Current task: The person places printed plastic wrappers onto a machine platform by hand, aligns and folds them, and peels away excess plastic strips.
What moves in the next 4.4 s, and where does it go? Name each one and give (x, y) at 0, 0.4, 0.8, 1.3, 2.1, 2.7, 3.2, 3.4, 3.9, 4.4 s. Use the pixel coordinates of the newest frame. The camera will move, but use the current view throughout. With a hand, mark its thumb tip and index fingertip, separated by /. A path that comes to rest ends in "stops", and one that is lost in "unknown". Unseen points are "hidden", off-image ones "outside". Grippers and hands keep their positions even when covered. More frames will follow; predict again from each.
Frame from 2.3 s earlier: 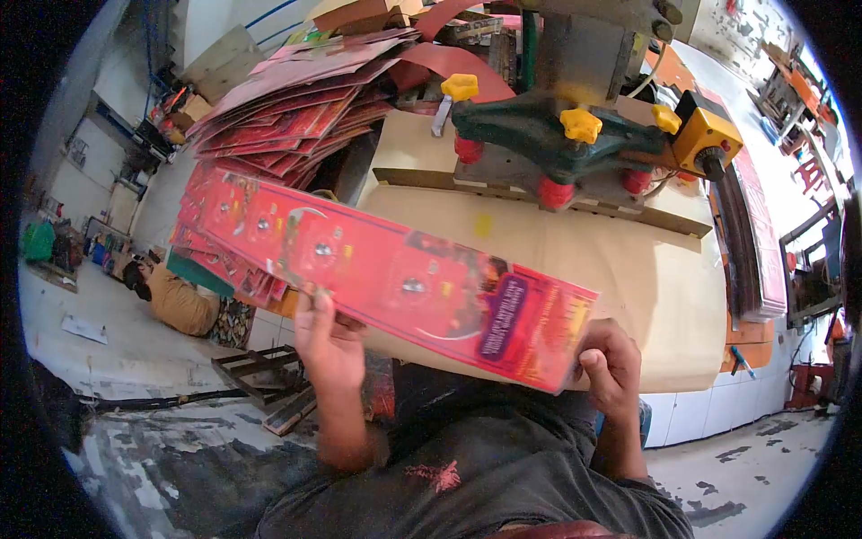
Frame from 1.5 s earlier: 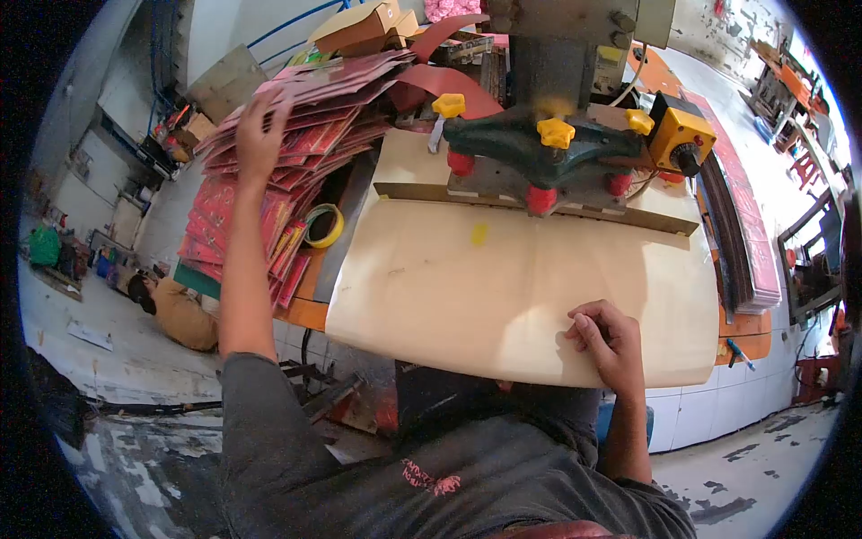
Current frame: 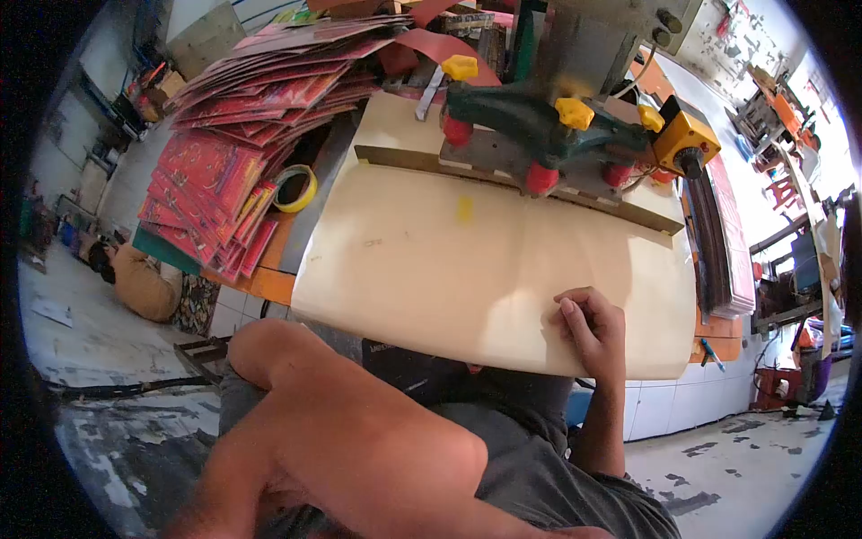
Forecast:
red printed plastic wrapper: (729, 216) (729, 216) (729, 216) (729, 216) (729, 216) (729, 216) (744, 210) stops
left hand: outside (184, 508)/outside outside/(520, 508) (490, 474)/(531, 464) (496, 456)/(526, 444) (488, 449)/(516, 436) stops
right hand: (567, 302)/(562, 304) (569, 306)/(563, 306) (572, 307)/(567, 303) (732, 305)/(737, 299) (731, 281)/(746, 278) (754, 287)/(755, 294) (759, 282)/(757, 290) (762, 280)/(760, 290) (766, 280)/(768, 286) (768, 281)/(768, 288)

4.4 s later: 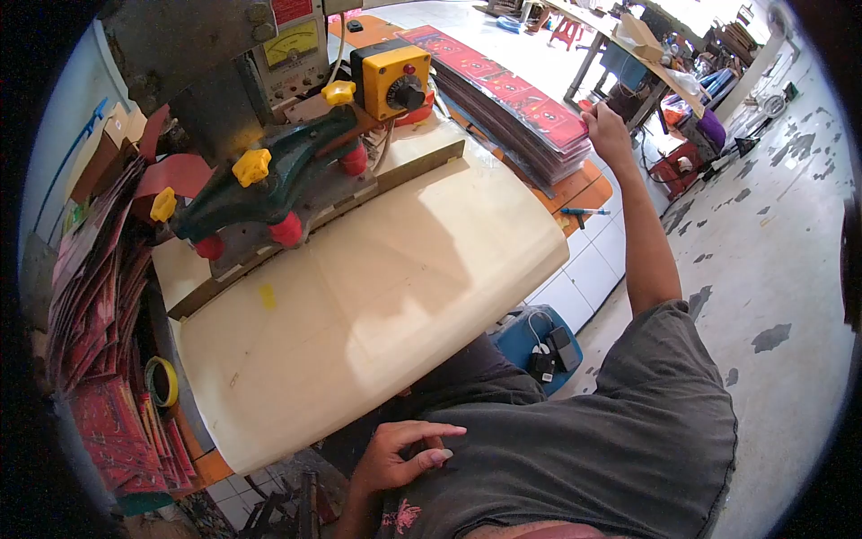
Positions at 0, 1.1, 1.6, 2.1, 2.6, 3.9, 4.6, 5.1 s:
red printed plastic wrapper: (498, 81) (503, 83) (500, 82) (500, 82) (502, 83) (507, 81) (509, 70) (570, 49)
right hand: (586, 113)/(592, 117) (586, 115)/(589, 118) (591, 113)/(591, 111) (593, 111)/(593, 107) (594, 113)/(595, 112) (600, 114)/(594, 111) (578, 105)/(573, 93) (650, 129)/(644, 113)

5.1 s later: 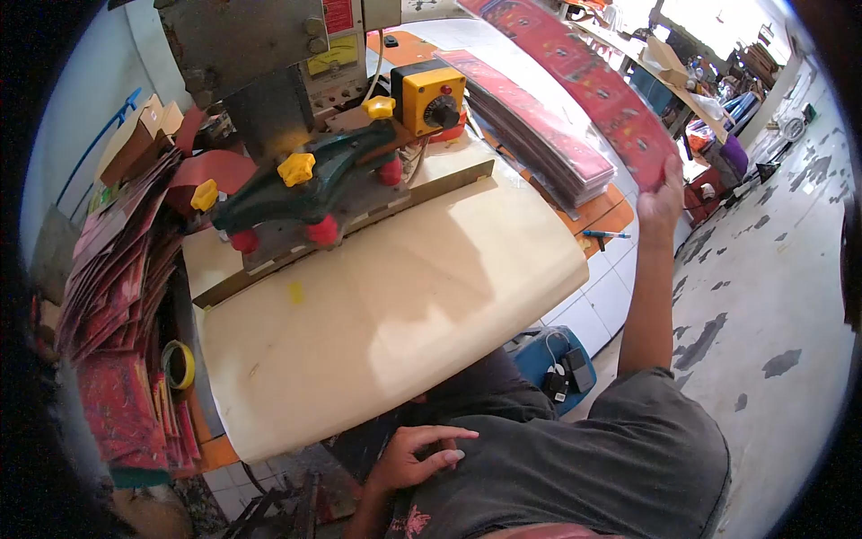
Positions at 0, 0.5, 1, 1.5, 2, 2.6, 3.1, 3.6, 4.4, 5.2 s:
red printed plastic wrapper: (593, 78) (618, 120) (462, 283) (394, 308) (395, 307) (384, 317) (407, 310) (386, 308) (396, 319) (365, 324)
left hand: (459, 455)/(472, 431) (451, 446)/(458, 408) (329, 431)/(316, 374) (261, 406)/(266, 404) (261, 410)/(261, 402) (247, 417)/(243, 411) (213, 414)/(211, 408) (197, 408)/(200, 406) (200, 408)/(202, 408) (203, 416)/(199, 414)
right hand: (670, 154)/(664, 138) (701, 249)/(694, 240) (643, 224)/(627, 213) (593, 204)/(580, 200) (588, 209)/(574, 199) (579, 216)/(563, 207) (553, 206)/(530, 206) (523, 224)/(514, 220) (533, 233)/(524, 208) (524, 231)/(517, 231)

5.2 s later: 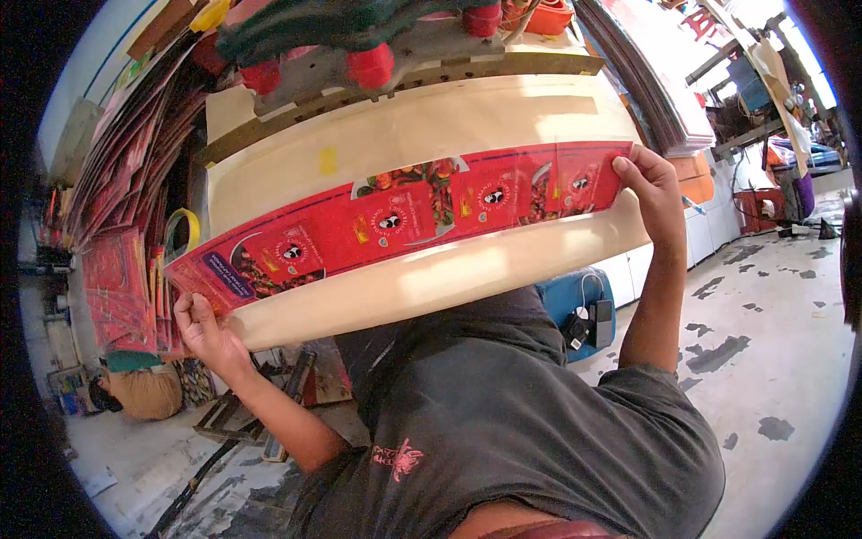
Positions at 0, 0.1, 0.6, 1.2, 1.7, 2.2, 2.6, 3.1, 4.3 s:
red printed plastic wrapper: (407, 213) (408, 210) (418, 167) (415, 133) (411, 138) (393, 141) (384, 142) (387, 141) (419, 134)
left hand: (196, 299)/(193, 295) (196, 293)/(196, 290) (221, 235)/(206, 219) (229, 195)/(223, 190) stops
right hand: (616, 160)/(606, 157) (617, 155)/(610, 158) (592, 129)/(593, 107) (585, 111)/(580, 101) stops

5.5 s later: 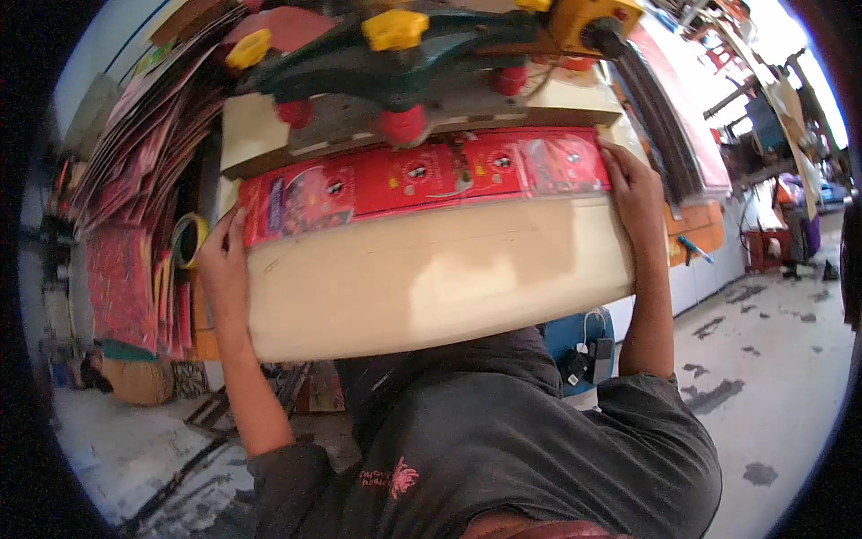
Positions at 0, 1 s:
left hand: (239, 214)/(235, 208) (239, 237)/(238, 226)
right hand: (607, 154)/(603, 142) (615, 177)/(609, 159)

